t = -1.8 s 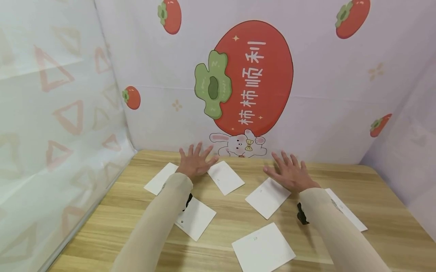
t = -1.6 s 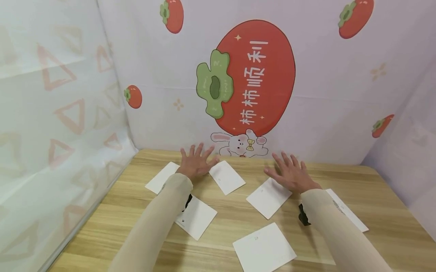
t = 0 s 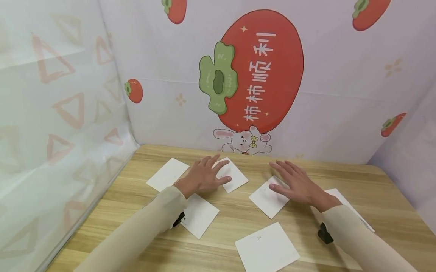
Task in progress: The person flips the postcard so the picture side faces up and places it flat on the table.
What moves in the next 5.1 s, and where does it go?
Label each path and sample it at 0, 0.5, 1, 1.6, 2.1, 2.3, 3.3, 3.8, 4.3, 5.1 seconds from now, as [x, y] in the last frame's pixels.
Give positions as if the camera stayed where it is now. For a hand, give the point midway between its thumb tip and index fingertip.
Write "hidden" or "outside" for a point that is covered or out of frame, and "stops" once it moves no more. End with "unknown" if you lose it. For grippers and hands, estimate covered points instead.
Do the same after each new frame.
left hand: [229, 170] [233, 178] [235, 189] [237, 201] [241, 212] [243, 217] [254, 256] [258, 261] [257, 261] [254, 265]
right hand: [272, 176] [272, 184] [271, 194] [271, 205] [272, 213] [272, 219] [276, 239] [278, 244] [279, 248] [280, 248]

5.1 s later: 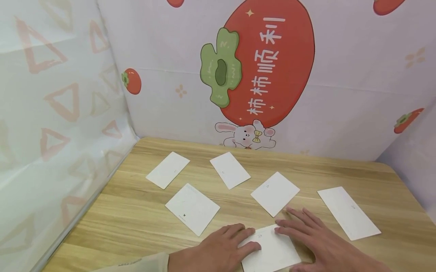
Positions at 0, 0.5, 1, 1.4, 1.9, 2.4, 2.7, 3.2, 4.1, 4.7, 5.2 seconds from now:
blue postcard with small white text and white back: [269, 250] [265, 248] [264, 246] [263, 243] [265, 240] [266, 236] [263, 227] [263, 221] [265, 234] [264, 239] [263, 240]
left hand: [255, 267] [246, 258] [241, 257] [238, 254] [239, 247] [241, 235] [243, 219] [241, 209] [245, 229] [244, 236] [243, 237]
right hand: [283, 251] [283, 252] [285, 253] [284, 255] [286, 251] [289, 241] [288, 225] [280, 221] [277, 240] [277, 243] [276, 244]

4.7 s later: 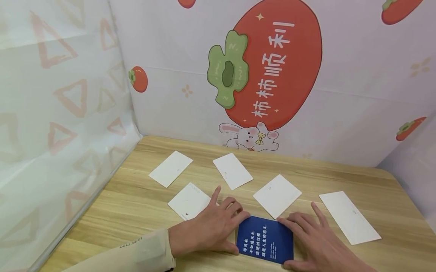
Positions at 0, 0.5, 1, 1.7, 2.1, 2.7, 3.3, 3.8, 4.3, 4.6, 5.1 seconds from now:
left hand: [246, 236] [245, 238] [248, 235] [252, 216] [253, 207] [262, 204] [265, 203] stops
right hand: [279, 245] [278, 245] [279, 240] [287, 212] [295, 205] [291, 199] [292, 199] [289, 198] [290, 197] [292, 198] [296, 202]

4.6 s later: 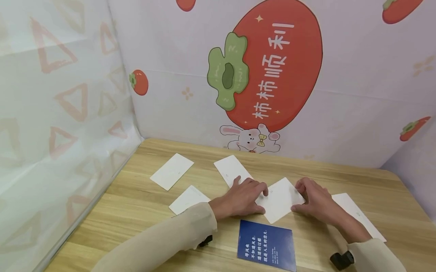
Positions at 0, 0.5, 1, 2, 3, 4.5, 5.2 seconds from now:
green postcard with white text and white back: [279, 200] [281, 201] [282, 202] [284, 195] [285, 194] [282, 203] [281, 203]
left hand: [266, 205] [267, 205] [267, 201] [265, 187] [263, 187] [257, 206] [258, 208]
right hand: [294, 200] [298, 204] [298, 193] [300, 191] [308, 201] [307, 210] [305, 209]

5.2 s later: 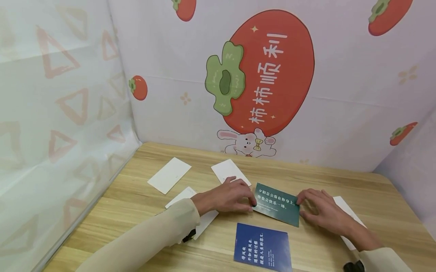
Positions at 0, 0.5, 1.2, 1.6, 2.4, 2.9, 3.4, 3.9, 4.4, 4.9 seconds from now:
left hand: [254, 210] [253, 213] [240, 195] [226, 180] [217, 170] [217, 168] [217, 168] [215, 170] [212, 169] [211, 166]
right hand: [300, 211] [300, 211] [291, 195] [273, 188] [255, 186] [247, 183] stops

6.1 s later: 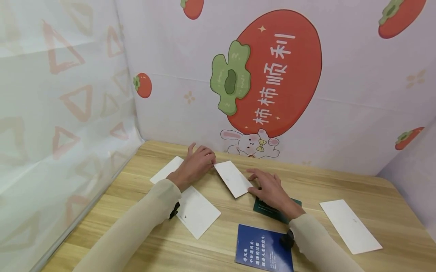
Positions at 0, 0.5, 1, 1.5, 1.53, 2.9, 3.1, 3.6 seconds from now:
blue postcard with large white text and white back: [234, 179] [235, 176] [237, 163] [237, 166] [237, 166] [232, 180] stops
left hand: [213, 165] [213, 165] [214, 161] [213, 165] [213, 165] [212, 189] [212, 189] [205, 189]
right hand: [248, 181] [252, 178] [252, 174] [257, 167] [257, 167] [245, 169] stops

